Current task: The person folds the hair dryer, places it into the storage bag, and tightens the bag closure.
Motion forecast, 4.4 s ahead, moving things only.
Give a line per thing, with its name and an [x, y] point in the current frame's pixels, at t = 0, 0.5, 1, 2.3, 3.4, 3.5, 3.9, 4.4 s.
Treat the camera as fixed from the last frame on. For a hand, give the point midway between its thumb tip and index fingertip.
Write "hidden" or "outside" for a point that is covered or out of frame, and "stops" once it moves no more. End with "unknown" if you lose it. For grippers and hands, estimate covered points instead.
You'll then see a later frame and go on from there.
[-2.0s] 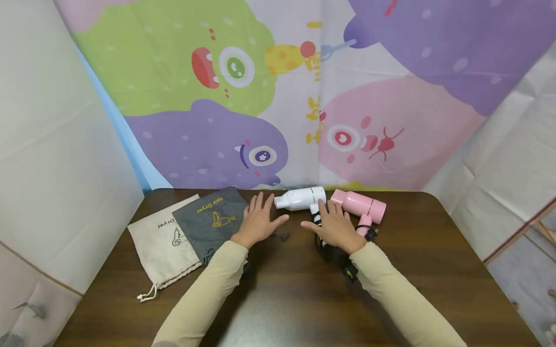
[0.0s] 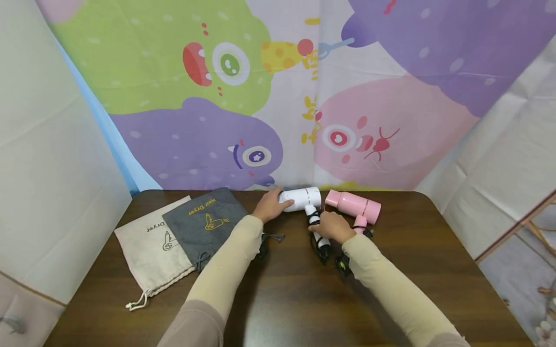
white folding hair dryer: [303, 200] [303, 200] [299, 202] [293, 194] [289, 193] [289, 193] [288, 194] [284, 202]
left hand: [285, 193] [286, 196] [282, 202] [275, 197] [268, 196] [266, 196] [267, 200] [266, 206]
right hand: [311, 227] [312, 230] [311, 231] [313, 212] [312, 216] [312, 216] [312, 216] [311, 221]

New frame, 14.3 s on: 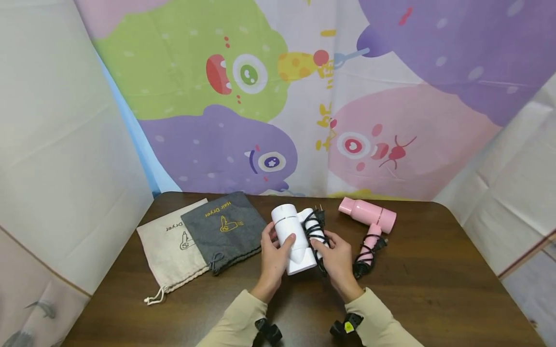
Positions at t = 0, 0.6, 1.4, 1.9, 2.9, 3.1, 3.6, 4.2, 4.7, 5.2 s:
white folding hair dryer: [298, 235] [304, 235] [307, 242] [310, 241] [313, 241] [313, 241] [312, 242] stops
left hand: [280, 226] [282, 227] [260, 224] [246, 232] [239, 249] [238, 249] [236, 246] [244, 243] [245, 234] [247, 231]
right hand: [311, 232] [318, 231] [321, 234] [324, 233] stops

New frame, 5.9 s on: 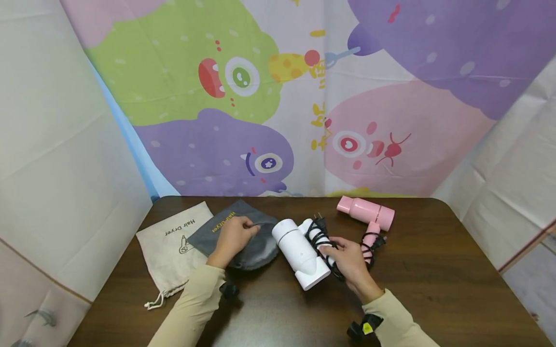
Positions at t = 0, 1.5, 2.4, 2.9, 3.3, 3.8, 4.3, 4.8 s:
white folding hair dryer: [305, 250] [299, 259] [297, 263] [296, 267] stops
dark gray drawstring bag: [233, 235] [241, 239] [245, 241] [247, 241] [254, 239] [253, 235] [254, 240] [253, 241]
left hand: [256, 225] [272, 222] [278, 223] [282, 221] [288, 221] [288, 233] stops
right hand: [318, 238] [309, 246] [303, 248] [300, 251] [298, 252] [300, 249] [301, 256] [303, 258]

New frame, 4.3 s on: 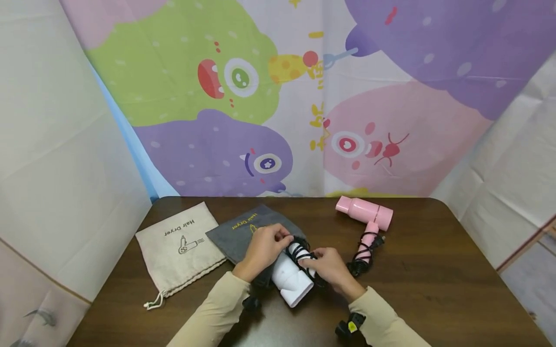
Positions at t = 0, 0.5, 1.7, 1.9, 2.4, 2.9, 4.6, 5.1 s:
white folding hair dryer: [292, 269] [294, 268] [284, 258] [288, 256] [288, 254] [292, 246] hidden hidden
dark gray drawstring bag: [254, 240] [252, 240] [254, 233] [259, 230] [264, 226] [273, 224] [267, 231] [266, 233]
left hand: [288, 234] [287, 233] [282, 230] [276, 234] [280, 236] [266, 236] [291, 234] [291, 234]
right hand: [300, 256] [303, 258] [293, 241] [297, 240] [299, 237] [306, 232] [285, 233] unknown

